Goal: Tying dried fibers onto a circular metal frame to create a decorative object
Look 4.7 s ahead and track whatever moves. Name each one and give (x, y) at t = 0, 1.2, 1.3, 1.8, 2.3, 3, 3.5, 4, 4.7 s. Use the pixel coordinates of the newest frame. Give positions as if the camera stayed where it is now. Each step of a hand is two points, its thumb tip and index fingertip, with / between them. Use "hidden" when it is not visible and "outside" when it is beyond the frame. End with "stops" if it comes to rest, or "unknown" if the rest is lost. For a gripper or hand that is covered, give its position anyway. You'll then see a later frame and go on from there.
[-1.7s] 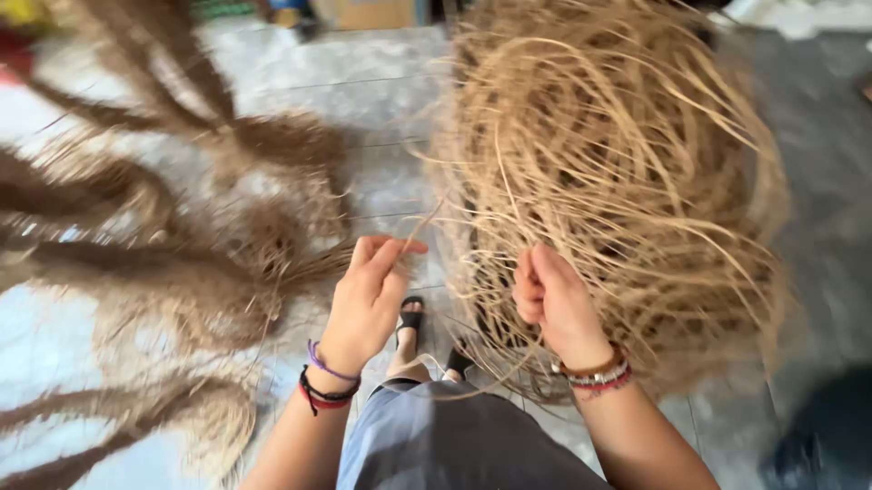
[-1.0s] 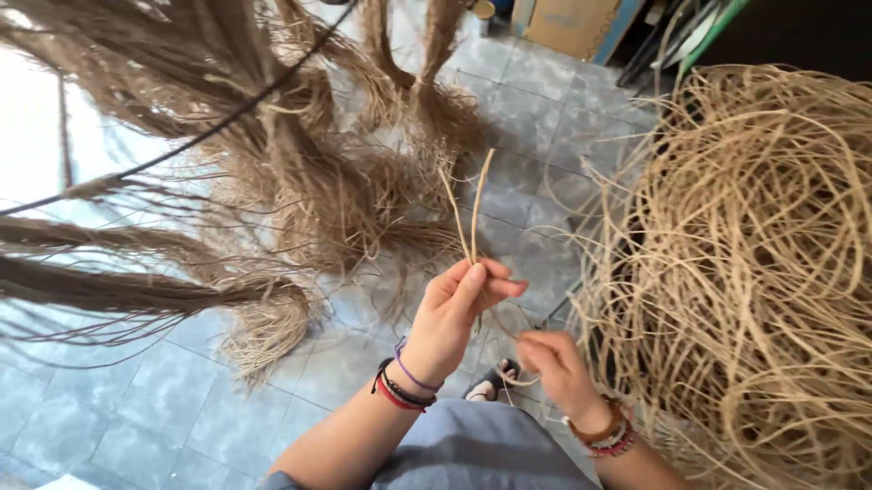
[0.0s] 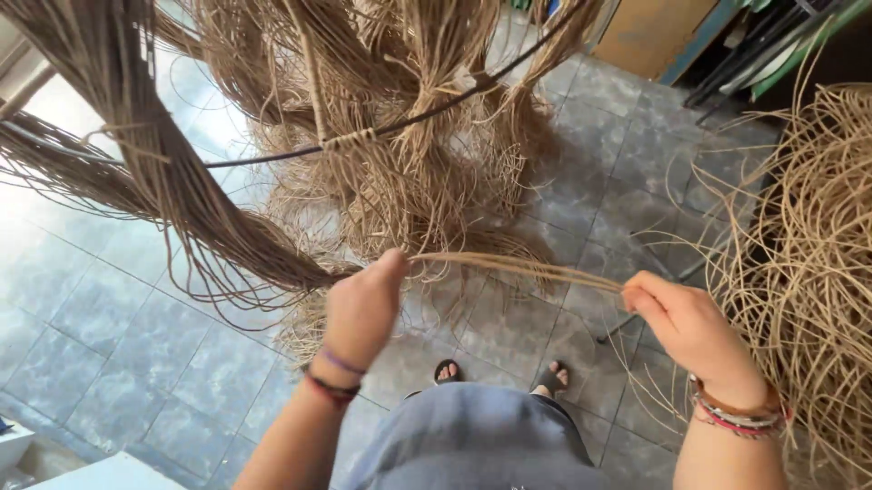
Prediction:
tan dried fiber strand: (525, 267) (516, 191) (503, 186) (511, 192) (507, 188) (499, 193) (497, 182) (514, 121) (504, 126)
left hand: (398, 269)/(397, 277) (526, 212)/(493, 141) (500, 204)/(488, 167) (511, 203)/(502, 193) (459, 208)/(459, 204) (456, 208)/(450, 202) (459, 207)/(453, 201) (487, 148)/(472, 107) (539, 167)/(527, 165)
right hand: (632, 294)/(629, 309) (513, 207)/(507, 203) (514, 183)/(515, 181) (524, 189)/(523, 186) (524, 181)/(502, 177) (543, 178)/(554, 172) (548, 156)/(550, 164) (481, 54)/(468, 41) (518, 139)/(499, 140)

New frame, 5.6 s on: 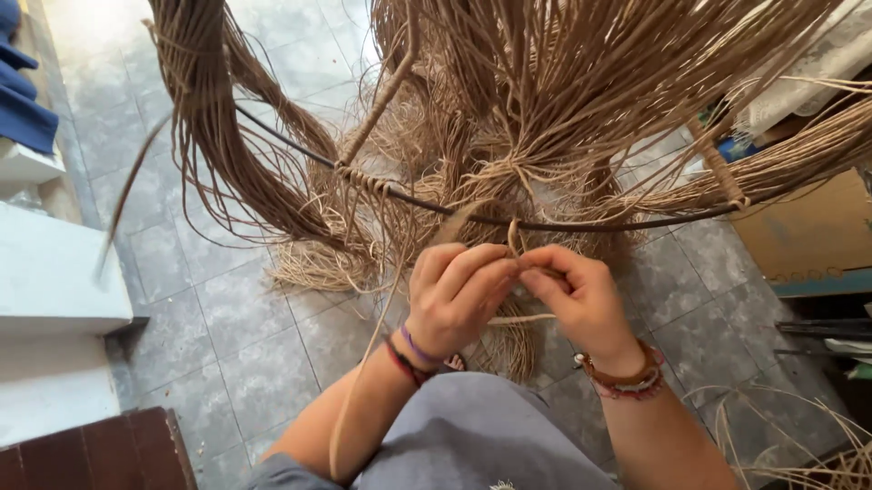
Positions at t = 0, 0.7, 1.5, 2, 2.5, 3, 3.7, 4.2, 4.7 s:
tan dried fiber strand: (515, 253) (508, 270) (515, 279) (506, 277) (496, 275) (487, 267) (488, 267) (489, 250) (492, 253)
left hand: (508, 272)/(515, 264) (514, 265)/(513, 224) (441, 315)/(444, 325) (472, 313)/(487, 274) (477, 318)/(486, 270) (370, 161)/(400, 224) (449, 361)/(475, 375) (482, 245)/(502, 219) (476, 249)/(500, 247)
right hand: (522, 268)/(511, 265) (513, 278)/(510, 267) (532, 275)/(528, 263) (512, 287)/(506, 279) (495, 286)/(487, 279) (508, 273)/(495, 269) (479, 268)/(452, 272) (511, 265)/(530, 222) (514, 253)/(524, 245)

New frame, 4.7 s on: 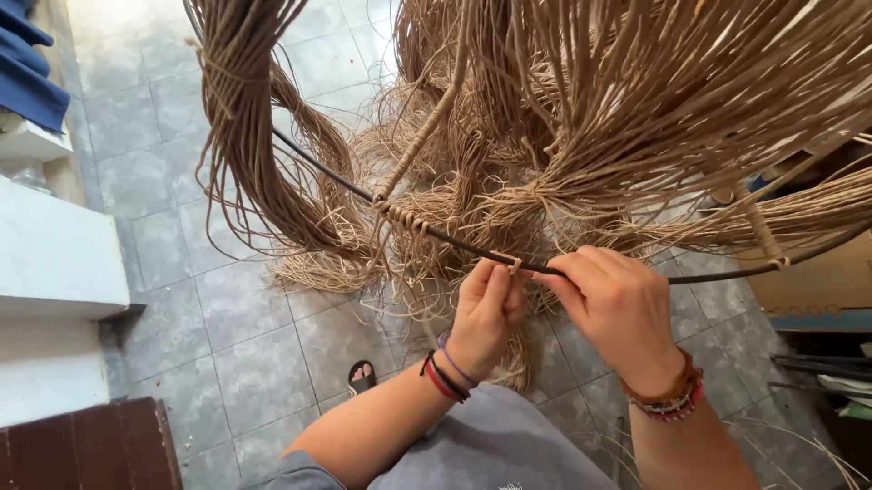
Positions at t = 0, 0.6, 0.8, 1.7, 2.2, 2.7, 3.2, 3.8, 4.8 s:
tan dried fiber strand: (515, 272) (440, 252) (441, 260) hidden hidden hidden hidden hidden hidden
left hand: (500, 267)/(524, 267) (458, 255)/(471, 258) (449, 294)/(442, 293) outside outside outside outside outside outside
right hand: (542, 276)/(551, 269) (546, 276)/(557, 272) (544, 277)/(548, 253) outside outside outside outside outside outside

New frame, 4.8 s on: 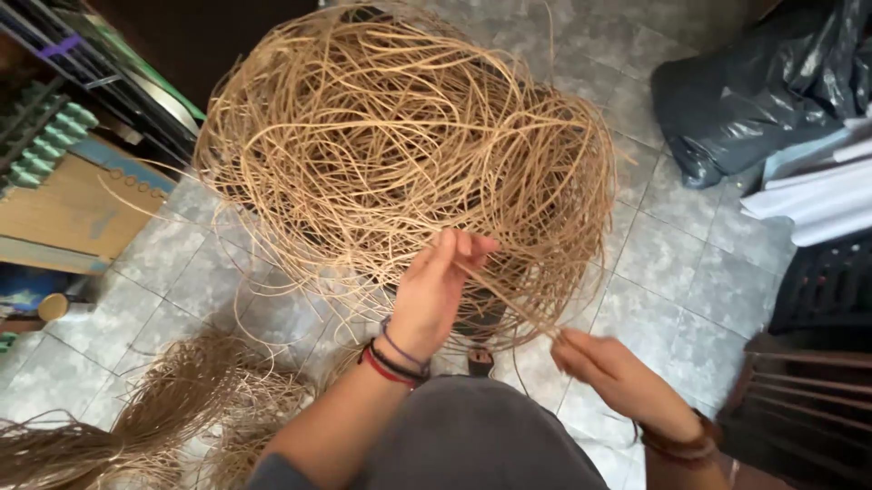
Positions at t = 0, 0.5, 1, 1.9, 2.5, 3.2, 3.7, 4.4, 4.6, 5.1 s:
tan dried fiber strand: (504, 297) (519, 308) (535, 338) outside outside outside outside outside outside outside
left hand: (446, 233)/(466, 255) (461, 258)/(498, 278) (583, 413)/(580, 410) outside outside outside outside outside outside outside
right hand: (556, 347)/(569, 373) (565, 328)/(573, 361) (541, 338)/(547, 353) outside outside outside outside outside outside outside

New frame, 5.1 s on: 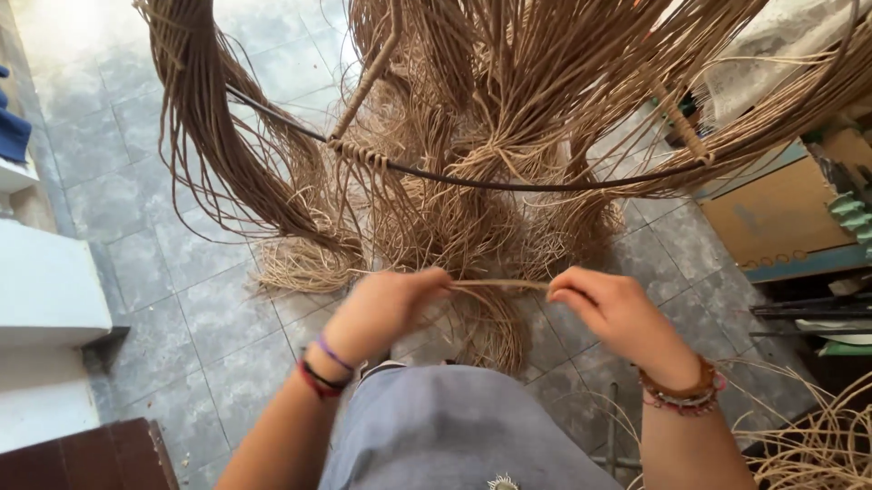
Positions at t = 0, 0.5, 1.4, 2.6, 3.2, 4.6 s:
tan dried fiber strand: (499, 284) (491, 290) (504, 209) (507, 209) (520, 246) (514, 241)
left hand: (439, 295)/(443, 291) (420, 276)/(415, 281) (487, 231)/(480, 190) (494, 272)/(508, 262) (481, 297)/(456, 275) (508, 262)/(505, 248)
right hand: (558, 294)/(549, 296) (562, 307)/(572, 321) (514, 170)/(509, 165) (524, 240)/(519, 236) (528, 238)/(522, 238) (519, 252)/(514, 251)

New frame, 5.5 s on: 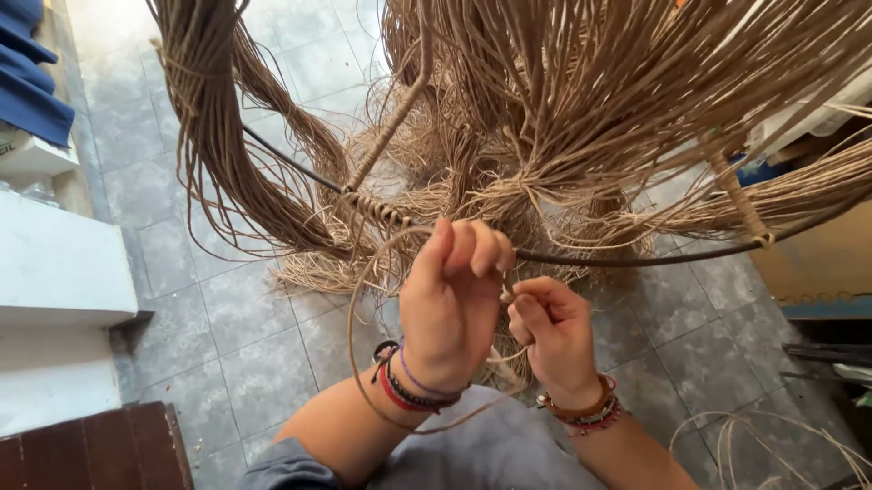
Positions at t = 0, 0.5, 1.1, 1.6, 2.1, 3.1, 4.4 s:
tan dried fiber strand: (505, 293) (514, 291) (518, 290) (519, 263) (508, 268) (425, 256) hidden
left hand: (440, 218)/(449, 276) (426, 168)/(432, 226) (444, 320)/(452, 367) (521, 268)/(526, 221) (492, 259)/(529, 244) (444, 285)/(440, 276) outside
right hand: (520, 297)/(516, 295) (525, 301)/(507, 302) (518, 286)/(492, 289) (522, 328)/(533, 304) (528, 267)/(541, 260) (523, 264)/(530, 251) outside

